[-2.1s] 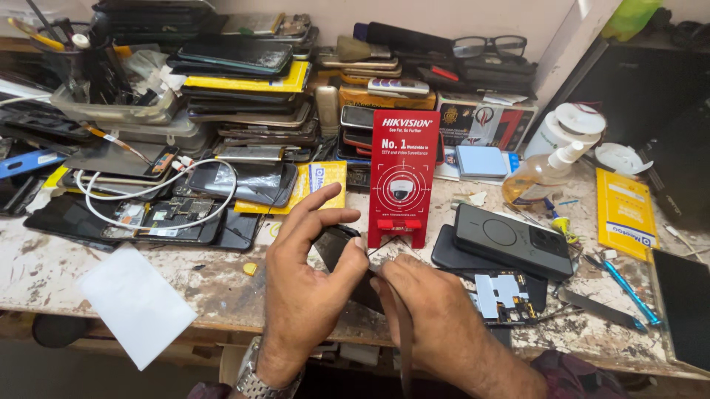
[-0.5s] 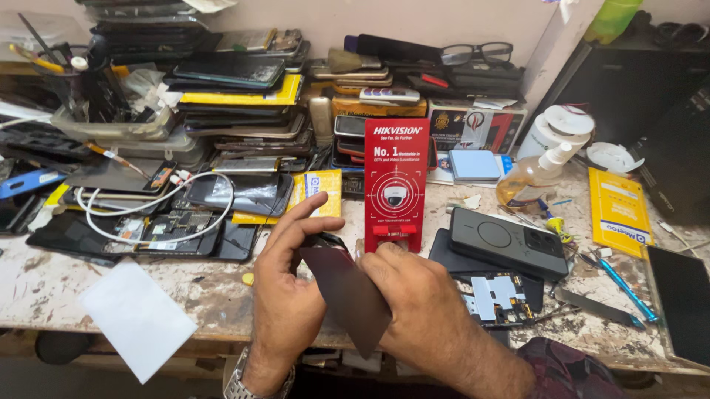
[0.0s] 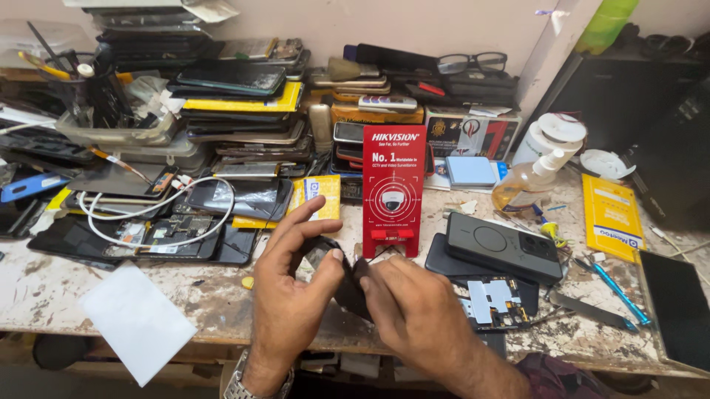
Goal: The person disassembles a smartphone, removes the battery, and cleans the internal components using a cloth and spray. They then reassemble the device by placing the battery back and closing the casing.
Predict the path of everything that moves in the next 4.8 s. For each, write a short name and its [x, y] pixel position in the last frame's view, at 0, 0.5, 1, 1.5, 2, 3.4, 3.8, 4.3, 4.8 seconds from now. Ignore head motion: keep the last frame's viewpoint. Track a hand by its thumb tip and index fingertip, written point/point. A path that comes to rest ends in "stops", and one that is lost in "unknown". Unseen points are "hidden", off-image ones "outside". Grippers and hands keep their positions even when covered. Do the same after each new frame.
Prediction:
black smartphone with glass screen: [342, 282] [312, 254] [317, 261] [321, 258] [322, 255] [344, 276] [351, 278] [355, 277] [358, 275]
thin black plastic card with gold lettering: [372, 294] [353, 305] [347, 336] [348, 338] [342, 327] [396, 276] [386, 267] [394, 244] [400, 261]
left hand: [335, 256]/[337, 224] [333, 254]/[333, 224] [331, 253]/[332, 227] [334, 255]/[337, 225] [334, 250]/[336, 219] [348, 252]/[345, 224] [354, 246]/[352, 223] [380, 277]/[364, 229] [389, 283]/[341, 207]
right hand: [369, 299]/[371, 283] [367, 298]/[369, 288] [357, 319]/[364, 288] [365, 324]/[365, 286] [354, 316]/[364, 292] [368, 295]/[371, 274] [371, 277]/[366, 257] [385, 280]/[383, 270] [394, 292]/[396, 273]

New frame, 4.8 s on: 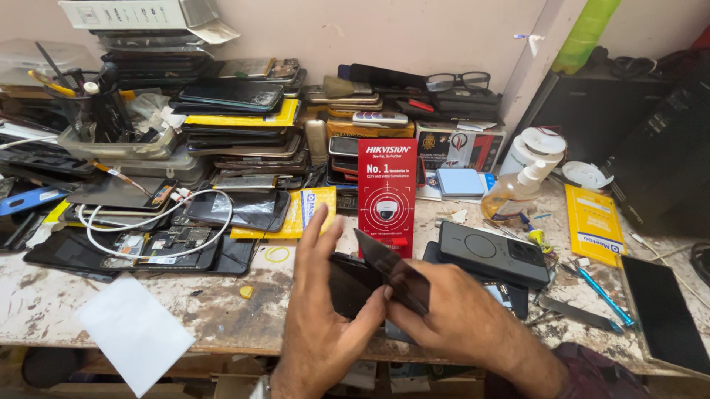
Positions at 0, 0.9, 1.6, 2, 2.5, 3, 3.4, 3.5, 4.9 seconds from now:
black smartphone with glass screen: [353, 286] [385, 300] [404, 313] [403, 309] [402, 288] [399, 285] [401, 281] [399, 280] [388, 265]
thin black plastic card with gold lettering: [393, 272] [466, 284] [455, 311] [476, 284] [470, 270] [456, 269] [442, 253] [439, 247] [413, 217]
left hand: [383, 293]/[335, 219] [412, 324]/[341, 255] [415, 335]/[353, 272] [416, 335]/[357, 267] [417, 321]/[364, 241] [415, 320]/[360, 239] [416, 316]/[363, 237] [415, 314]/[363, 236] [408, 299]/[350, 225]
right hand: [388, 302]/[389, 283] [436, 302]/[430, 289] [438, 319]/[441, 303] [449, 314]/[449, 290] [457, 271]/[447, 260] [437, 263]/[425, 241] [431, 251]/[414, 226] [427, 249]/[413, 228] [403, 226]/[397, 210]

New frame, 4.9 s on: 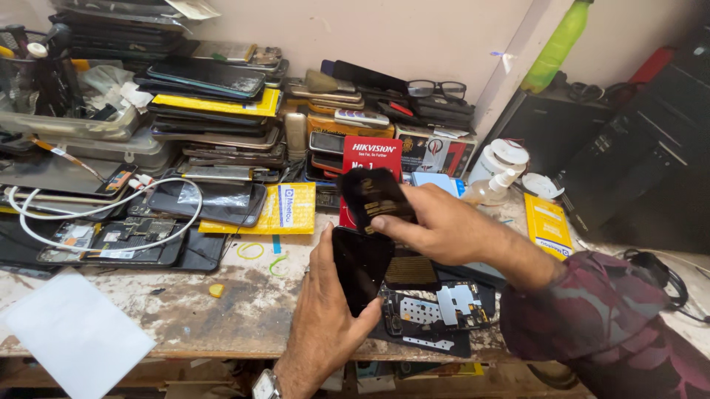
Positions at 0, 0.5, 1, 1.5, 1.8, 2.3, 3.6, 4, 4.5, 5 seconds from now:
black smartphone with glass screen: [359, 266] [353, 267] [341, 270] [341, 270] [348, 271] [345, 277] [315, 293] [295, 297] stops
thin black plastic card with gold lettering: [386, 219] [386, 226] [428, 221] [430, 228] [429, 253] [426, 293] [374, 289] [352, 292] [339, 285] [334, 285]
left hand: [377, 301]/[323, 225] [375, 298]/[316, 222] [370, 301]/[299, 225] [367, 301]/[300, 227] [371, 304]/[308, 229] [369, 311]/[306, 236] [309, 284]/[287, 245] [282, 300]/[283, 274] [282, 296]/[271, 273] [291, 305]/[276, 277]
right hand: [376, 228]/[370, 212] [375, 228]/[368, 213] [411, 218]/[410, 193] [377, 272]/[379, 268] [381, 281]/[382, 271] [375, 297]/[377, 294] [342, 323]/[342, 309] [329, 327]/[322, 303] [324, 326]/[314, 301] [321, 327]/[311, 300]

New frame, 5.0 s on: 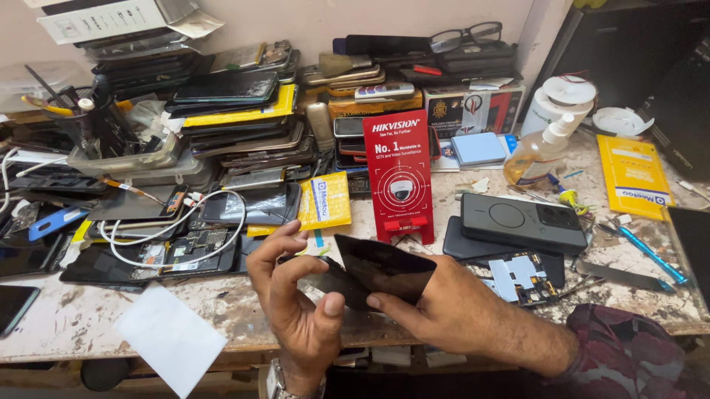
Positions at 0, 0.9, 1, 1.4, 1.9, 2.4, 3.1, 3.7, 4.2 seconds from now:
black smartphone with glass screen: [339, 284] [345, 283] [348, 281] [344, 277] [349, 281] [351, 276] [352, 262] [349, 272] [351, 285]
thin black plastic card with gold lettering: [383, 266] [376, 266] [381, 268] [397, 255] [364, 269] [363, 247] [366, 240] [395, 280] [368, 270]
left hand: [337, 294]/[323, 266] [322, 274]/[314, 255] [331, 270]/[304, 245] [274, 260]/[278, 257] [321, 225]/[310, 200] [318, 223]/[323, 227] [323, 217]/[326, 226] [333, 222]/[337, 233] [336, 226]/[340, 233]
right hand: [375, 309]/[363, 283] [373, 301]/[377, 281] [375, 297]/[377, 278] [379, 289]/[377, 276] [372, 278]/[353, 246] [368, 267]/[373, 250] [367, 255]/[371, 250] [376, 279]/[376, 255] [363, 267]/[368, 250]

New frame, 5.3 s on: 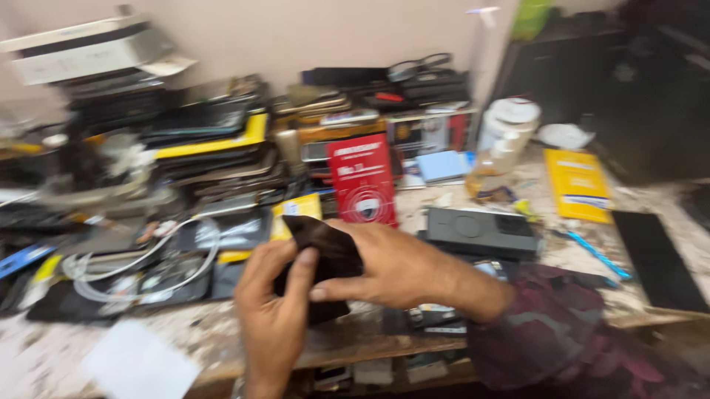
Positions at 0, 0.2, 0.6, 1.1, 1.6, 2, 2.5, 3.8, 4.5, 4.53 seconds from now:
black smartphone with glass screen: [322, 299] [316, 297] [318, 293] [311, 282] [312, 279] [313, 277] [312, 280] [312, 286] [325, 288] [327, 288]
thin black plastic card with gold lettering: [326, 246] [317, 247] [315, 227] [307, 212] [302, 202] [301, 201] [299, 205] [305, 215] [350, 241] [351, 242]
clear spray bottle with amber liquid: [495, 167] [495, 167] [495, 167] [523, 99] [368, 254] [363, 250] [362, 258] [498, 169] [487, 174] [487, 174]
left hand: [309, 256]/[303, 249] [296, 258]/[291, 253] [295, 242]/[291, 244] [280, 227]/[282, 229] [279, 218]/[281, 220] [279, 218]/[281, 218] [275, 221]/[278, 222] [282, 230]/[285, 232] [319, 245]/[319, 242] [321, 246]/[320, 243]
right hand: [319, 297]/[317, 242] [398, 228]/[411, 194] [473, 164]/[518, 121] [528, 94]/[579, 40] [354, 278]/[319, 196] [349, 276]/[314, 202] [353, 283]/[317, 220] [481, 171]/[520, 100] [355, 265]/[344, 247] [356, 263]/[346, 248]

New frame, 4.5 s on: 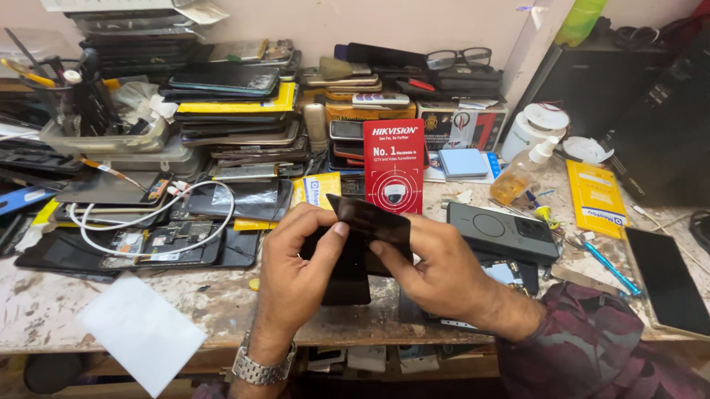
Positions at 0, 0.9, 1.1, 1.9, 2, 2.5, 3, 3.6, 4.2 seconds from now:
black smartphone with glass screen: [343, 270] [337, 283] [342, 281] [327, 278] [326, 278] [314, 278] [310, 288] [300, 296] [290, 308]
thin black plastic card with gold lettering: [372, 227] [379, 267] [378, 285] [381, 343] [379, 345] [375, 344] [368, 321] [369, 327] [366, 361]
left hand: [341, 227]/[340, 224] [340, 256]/[339, 247] [342, 258]/[347, 249] [342, 259]/[343, 247] [342, 261]/[341, 249] [350, 282]/[254, 231] [348, 295]/[265, 237] [338, 301]/[259, 245] [323, 309]/[250, 254]
right hand: [375, 249]/[366, 232] [365, 300]/[359, 283] [365, 306]/[359, 286] [361, 323]/[362, 298] [361, 326]/[361, 301] [363, 336]/[361, 290] [356, 320]/[348, 304] [353, 329]/[356, 311] [357, 350]/[355, 310]

